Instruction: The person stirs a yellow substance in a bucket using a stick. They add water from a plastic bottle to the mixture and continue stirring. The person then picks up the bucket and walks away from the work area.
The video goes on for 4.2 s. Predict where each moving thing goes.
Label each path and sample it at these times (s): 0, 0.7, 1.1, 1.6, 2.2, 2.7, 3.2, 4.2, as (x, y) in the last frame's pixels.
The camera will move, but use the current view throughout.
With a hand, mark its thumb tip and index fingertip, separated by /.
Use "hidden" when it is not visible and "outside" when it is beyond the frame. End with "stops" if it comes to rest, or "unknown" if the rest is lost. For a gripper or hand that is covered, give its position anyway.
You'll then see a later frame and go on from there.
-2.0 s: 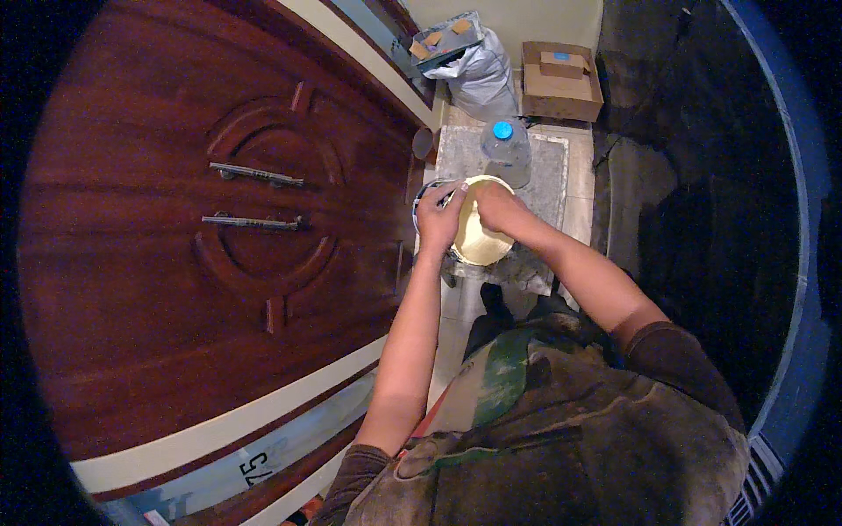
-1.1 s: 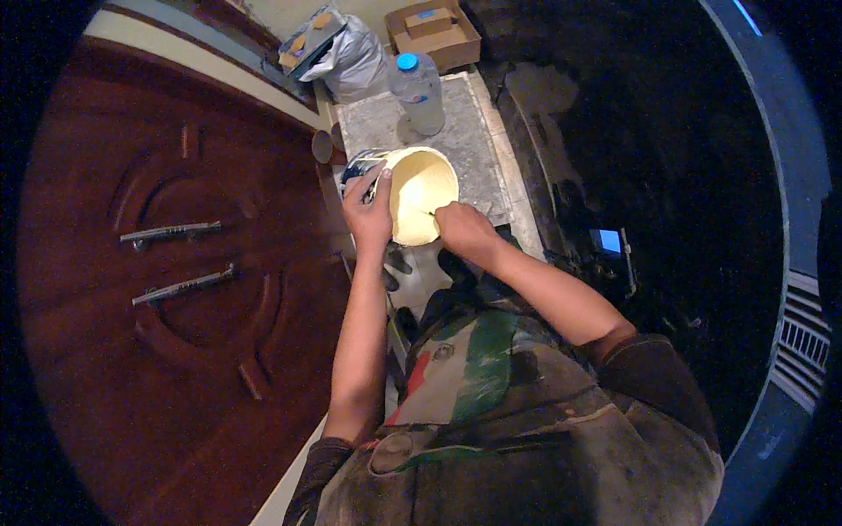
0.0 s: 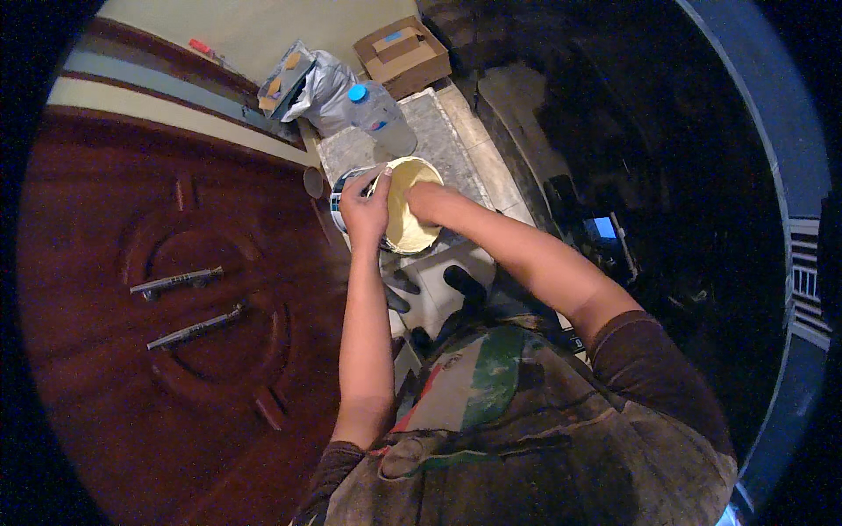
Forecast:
bucket of yellow paint: (401, 206) (401, 203) (398, 202) (396, 207) (391, 210) (388, 221) (389, 260) (340, 233)
thin stirring stick: hidden hidden (417, 211) (426, 224) (422, 221) (430, 254) (442, 285) (400, 229)
left hand: (387, 174)/(379, 170) (381, 169)/(376, 166) (376, 166)/(371, 165) (382, 168)/(376, 163) (373, 176)/(367, 171) (353, 202)/(343, 195) (351, 248)/(345, 242) (305, 226)/(300, 220)
right hand: (422, 213)/(419, 207) (420, 200)/(417, 192) (453, 225)/(454, 224) (460, 244)/(464, 246) (459, 243)/(462, 244) (455, 272)/(458, 270) (465, 311)/(462, 306) (441, 213)/(441, 229)

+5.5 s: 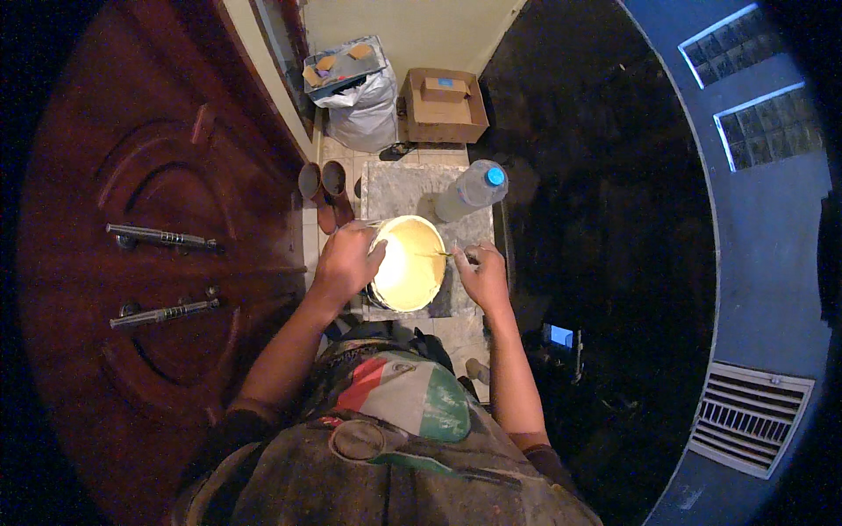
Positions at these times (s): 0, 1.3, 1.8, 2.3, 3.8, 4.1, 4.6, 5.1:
bucket of yellow paint: (405, 264) (388, 258) (423, 272) (276, 269) (524, 473) outside outside outside
thin stirring stick: (437, 254) (422, 258) (442, 245) hidden (515, 482) hidden hidden hidden
large plastic water bottle with blue cap: (470, 192) (540, 279) (508, 363) (485, 359) hidden hidden hidden hidden
left hand: (383, 245)/(375, 238) (360, 233)/(350, 227) (396, 248)/(390, 244) (249, 236)/(241, 218) (548, 466)/(556, 460) outside outside outside
right hand: (457, 252)/(466, 257) (528, 282)/(566, 282) (511, 363)/(528, 371) (485, 350)/(498, 364) (492, 504)/(501, 504) outside outside outside

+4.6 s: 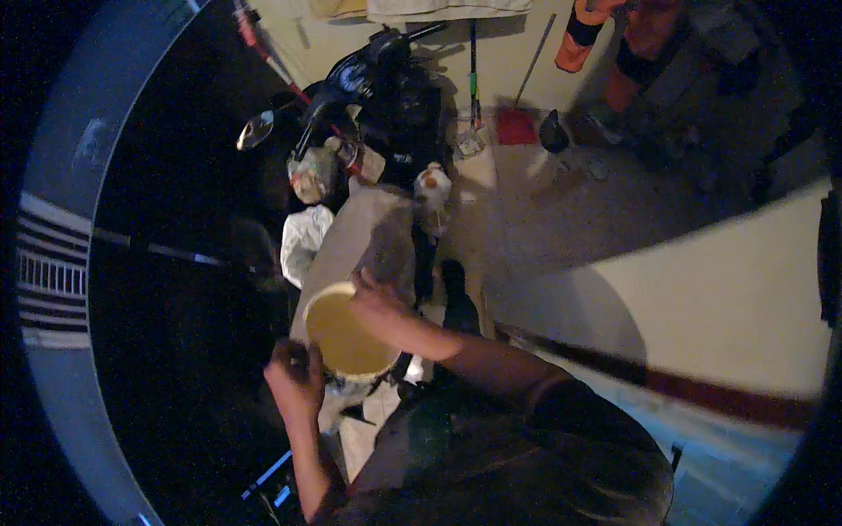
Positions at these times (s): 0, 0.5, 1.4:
bucket of yellow paint: (350, 333) (333, 230) (520, 96)
left hand: (312, 350)/(302, 355) (297, 247)/(289, 257) (498, 75)/(489, 68)
right hand: (365, 312)/(363, 305) (328, 237)/(326, 231) (557, 110)/(552, 110)

